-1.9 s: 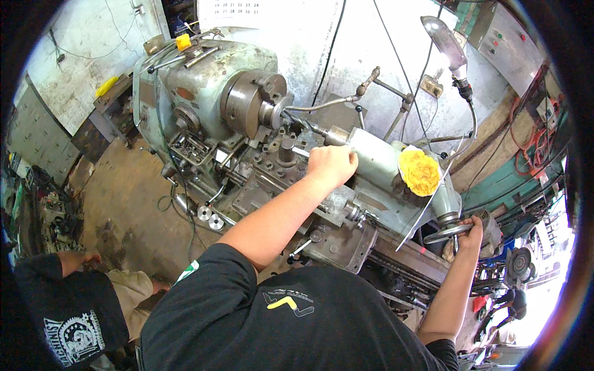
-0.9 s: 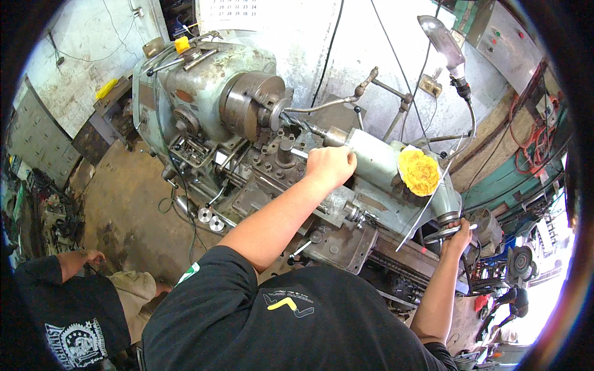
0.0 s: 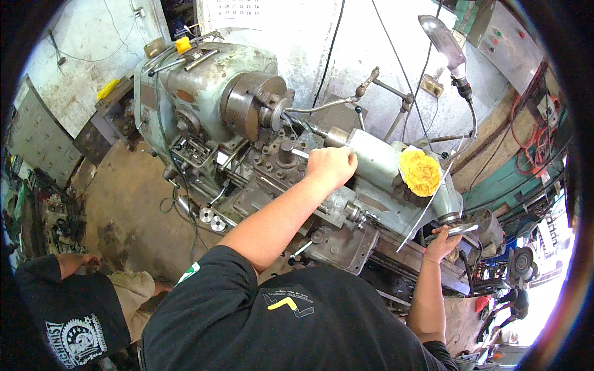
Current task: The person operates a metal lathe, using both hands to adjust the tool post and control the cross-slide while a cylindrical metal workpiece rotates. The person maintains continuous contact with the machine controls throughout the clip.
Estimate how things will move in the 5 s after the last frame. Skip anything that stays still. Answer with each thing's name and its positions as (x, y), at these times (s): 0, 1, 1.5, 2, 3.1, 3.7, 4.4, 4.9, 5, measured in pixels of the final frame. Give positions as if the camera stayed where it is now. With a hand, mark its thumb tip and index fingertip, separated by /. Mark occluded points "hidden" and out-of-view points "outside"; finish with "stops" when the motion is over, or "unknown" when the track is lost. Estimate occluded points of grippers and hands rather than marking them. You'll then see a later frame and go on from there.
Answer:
chrome tailstock handwheel: (451, 233) (451, 232) (451, 232) (449, 230) (433, 222) (437, 227) (437, 225) (446, 230) (444, 229)
left hand: (353, 155)/(342, 162) (352, 156)/(342, 161) (351, 157)/(341, 161) (349, 153)/(337, 159) (339, 154)/(315, 154) (328, 153)/(310, 151) (327, 139)/(317, 139) stops
right hand: (447, 226)/(454, 223) (442, 222)/(446, 221) (423, 230)/(429, 226) (421, 229)/(424, 226) (402, 237)/(411, 231) (407, 238)/(412, 233) (414, 238)/(419, 231) (444, 237)/(443, 230) (461, 225)/(451, 220)

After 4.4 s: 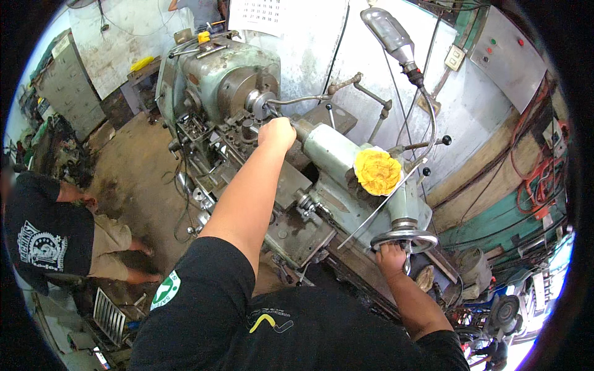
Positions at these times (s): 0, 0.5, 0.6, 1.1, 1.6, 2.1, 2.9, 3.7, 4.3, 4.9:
right hand: (376, 250)/(382, 243) (399, 248)/(402, 242) (422, 240)/(414, 234) (426, 232)/(416, 229) (419, 223)/(419, 224) (415, 222)/(416, 223) (420, 223)/(413, 223) (400, 223)/(405, 223) stops

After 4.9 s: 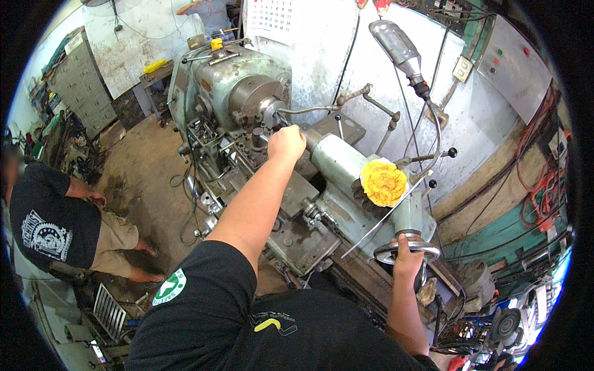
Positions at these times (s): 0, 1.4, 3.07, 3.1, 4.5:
right hand: (401, 234)/(406, 234) (376, 243)/(392, 237) (418, 234)/(417, 234) (417, 235)/(416, 235) (393, 235)/(397, 229)

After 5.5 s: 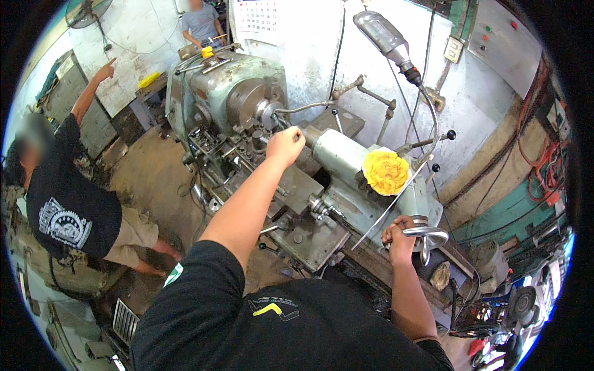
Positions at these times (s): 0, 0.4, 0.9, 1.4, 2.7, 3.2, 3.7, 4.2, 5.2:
chrome tailstock handwheel: (416, 237) (418, 240) (422, 242) (429, 247) (425, 248) (422, 246) stops
left hand: (303, 136)/(298, 137) (301, 155)/(301, 152) (304, 155)/(304, 153) stops
right hand: (391, 225)/(396, 219) (399, 228)/(403, 224) (405, 231)/(408, 229) (396, 243)/(399, 239) (454, 233)/(450, 236) (439, 234)/(436, 234) (440, 233)/(437, 233) (414, 238)/(420, 237) (415, 237)/(419, 234)

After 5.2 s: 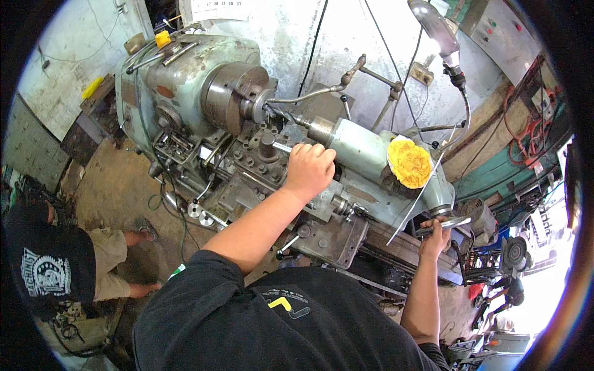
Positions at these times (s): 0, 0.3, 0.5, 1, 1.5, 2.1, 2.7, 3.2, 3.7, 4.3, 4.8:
right hand: (436, 220)/(438, 217) (423, 222)/(430, 220) (420, 222)/(428, 219) (419, 222)/(427, 220) (417, 223)/(426, 219) (407, 226)/(414, 221) (471, 202)/(453, 206) (455, 210)/(450, 211) (453, 212)/(450, 212) (449, 214)/(462, 217) (444, 215)/(463, 220)

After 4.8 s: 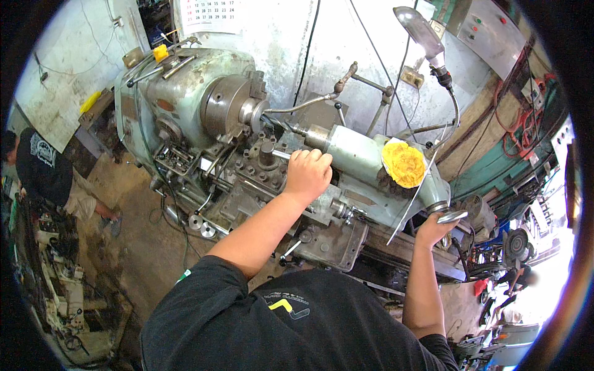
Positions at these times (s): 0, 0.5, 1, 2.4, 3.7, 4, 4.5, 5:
chrome tailstock handwheel: (442, 222) (440, 222) (440, 222) (444, 221) (428, 212) (431, 213) (438, 214) (435, 217)
left hand: (327, 166)/(325, 165) (327, 166)/(326, 163) (327, 166)/(327, 163) (325, 166)/(325, 163) (310, 156)/(310, 151) (310, 155)/(310, 150) (306, 154)/(306, 148) (303, 156)/(304, 153)
right hand: (441, 212)/(461, 215) (454, 204)/(451, 206) (447, 208)/(450, 207) (426, 215)/(446, 218) (446, 195)/(440, 199) (447, 197)/(443, 205) (435, 202)/(439, 205) (440, 204)/(432, 202)

